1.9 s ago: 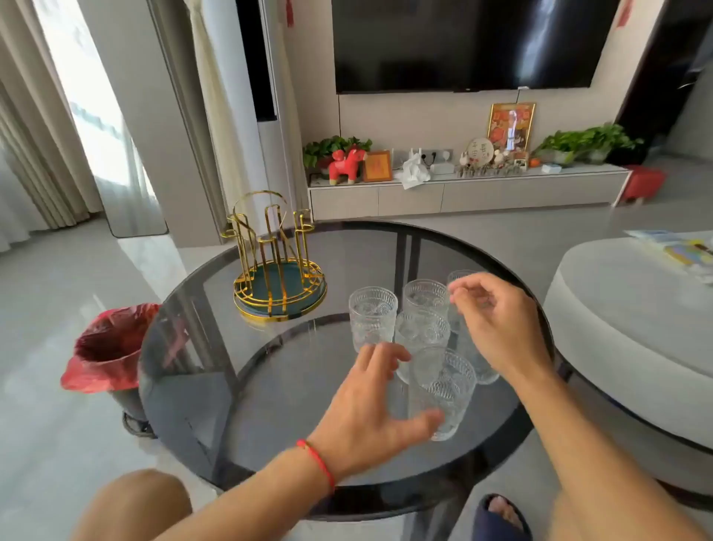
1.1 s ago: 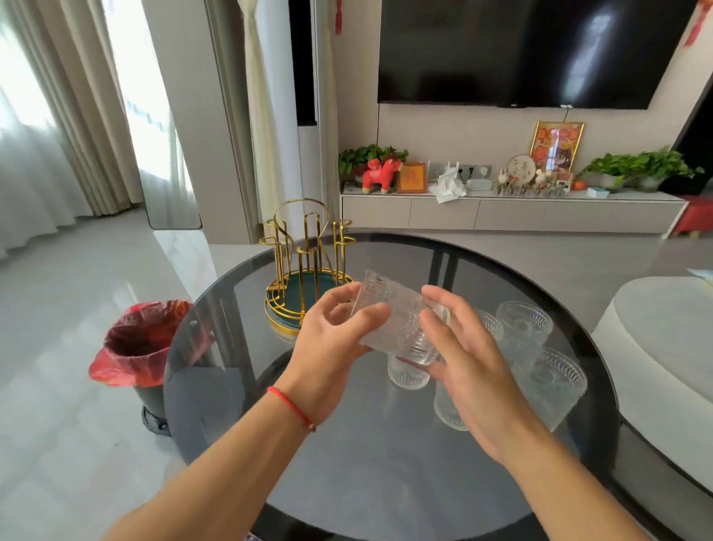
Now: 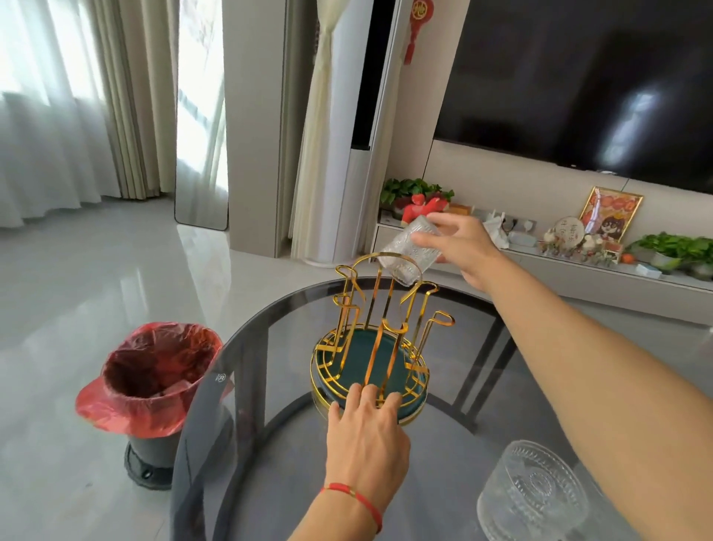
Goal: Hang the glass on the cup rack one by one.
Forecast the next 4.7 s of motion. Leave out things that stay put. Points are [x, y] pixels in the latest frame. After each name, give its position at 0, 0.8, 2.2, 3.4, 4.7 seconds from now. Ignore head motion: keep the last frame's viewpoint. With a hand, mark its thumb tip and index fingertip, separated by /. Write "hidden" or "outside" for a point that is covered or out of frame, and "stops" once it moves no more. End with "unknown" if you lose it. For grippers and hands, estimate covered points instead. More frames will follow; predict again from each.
clear embossed glass: [409, 250] [385, 290] stops
clear embossed glass: [531, 494] [531, 494] [476, 440] [365, 215] [339, 294]
left hand: [396, 421]/[395, 394] [391, 423]/[395, 391] [513, 433]/[449, 405] [389, 447]/[385, 398] [388, 442]/[384, 402]
right hand: [411, 241]/[426, 218] [404, 293]/[392, 247] [523, 496]/[506, 418] [367, 188]/[384, 165] [357, 241]/[374, 268]

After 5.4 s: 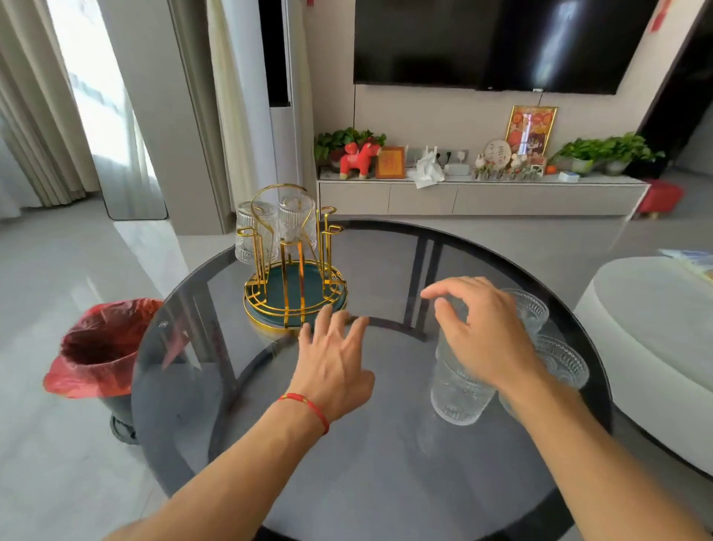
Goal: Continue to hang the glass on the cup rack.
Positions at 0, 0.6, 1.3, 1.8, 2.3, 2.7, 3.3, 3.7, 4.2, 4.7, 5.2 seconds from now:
clear embossed glass: [461, 386] [435, 375] [383, 290] [374, 197] [340, 222] [337, 231] [329, 235] stops
clear embossed glass: [467, 338] [467, 338] [467, 338] [467, 338] [467, 338] [467, 338] [467, 338] [467, 338] [456, 343] [376, 324] [374, 287]
left hand: [366, 370]/[364, 316] [474, 389]/[430, 323] [330, 273]/[348, 302] [322, 327]/[321, 323] [317, 325]/[317, 324] [317, 321]/[311, 327] [330, 332]/[329, 317] [473, 354]/[427, 290] [487, 348]/[443, 290] [376, 312]/[348, 301] [320, 340]/[317, 315]
right hand: [443, 304]/[424, 300] [489, 303]/[470, 296] [395, 280]/[394, 280] [363, 172]/[398, 167] [316, 208]/[343, 182] [313, 234]/[320, 201] [421, 260]/[405, 252] [517, 300]/[501, 288] [521, 301]/[508, 283] [404, 313]/[395, 317] [387, 274]/[392, 259]

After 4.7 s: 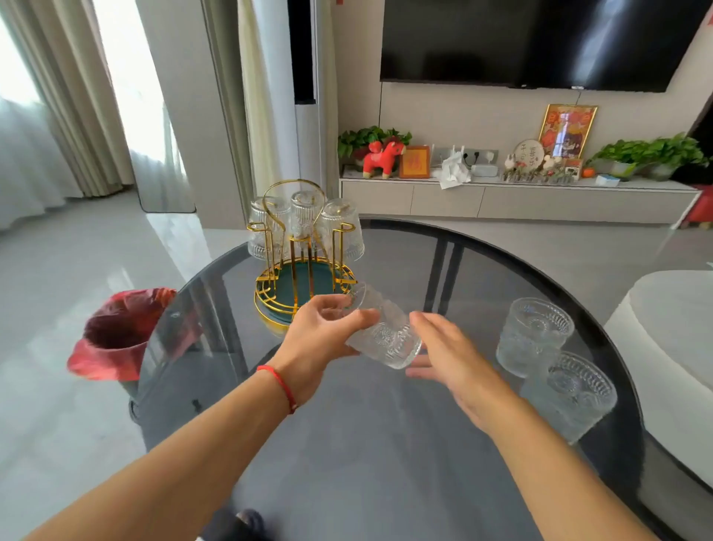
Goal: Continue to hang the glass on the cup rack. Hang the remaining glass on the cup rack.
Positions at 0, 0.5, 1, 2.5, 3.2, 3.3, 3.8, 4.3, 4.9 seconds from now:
clear embossed glass: [381, 327] [383, 288] [264, 204] [263, 251] stops
clear embossed glass: [568, 396] [568, 396] [568, 396] [568, 396] [459, 377] [426, 353] [381, 315] [416, 267] [346, 233]
left hand: [378, 314]/[354, 301] [324, 339]/[323, 313] [336, 358]/[325, 337] [381, 362]/[383, 334] [477, 414]/[451, 352] [451, 382]/[424, 328] [390, 317]/[366, 294] [326, 327]/[327, 311] [322, 328]/[324, 322]
right hand: [411, 316]/[402, 320] [394, 274]/[402, 259] [253, 183]/[275, 149] [504, 360]/[523, 328] [438, 372]/[462, 315] [456, 317]/[458, 308] [411, 310]/[387, 314] [425, 255]/[426, 258] [331, 217]/[374, 194]

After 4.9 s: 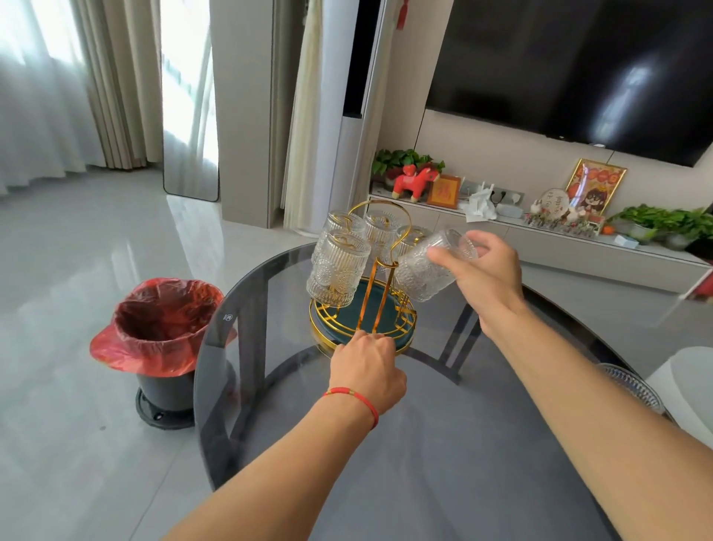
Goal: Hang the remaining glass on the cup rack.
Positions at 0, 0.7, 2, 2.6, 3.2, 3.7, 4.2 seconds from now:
clear embossed glass: [433, 265] [416, 283] [422, 283] [422, 283] [422, 283] [422, 283] hidden
clear embossed glass: [631, 393] [631, 393] [628, 413] [533, 389] [451, 291] [394, 261] [374, 283]
left hand: [391, 361]/[389, 352] [393, 358]/[388, 351] [658, 426]/[599, 356] [530, 394]/[489, 345] [388, 382]/[379, 347] [384, 385]/[380, 356] [381, 394]/[383, 361]
right hand: [427, 248]/[464, 230] [404, 275]/[435, 239] [697, 448]/[686, 435] [549, 378]/[505, 381] [469, 277]/[483, 253] [385, 231]/[407, 211] [357, 257]/[374, 246]

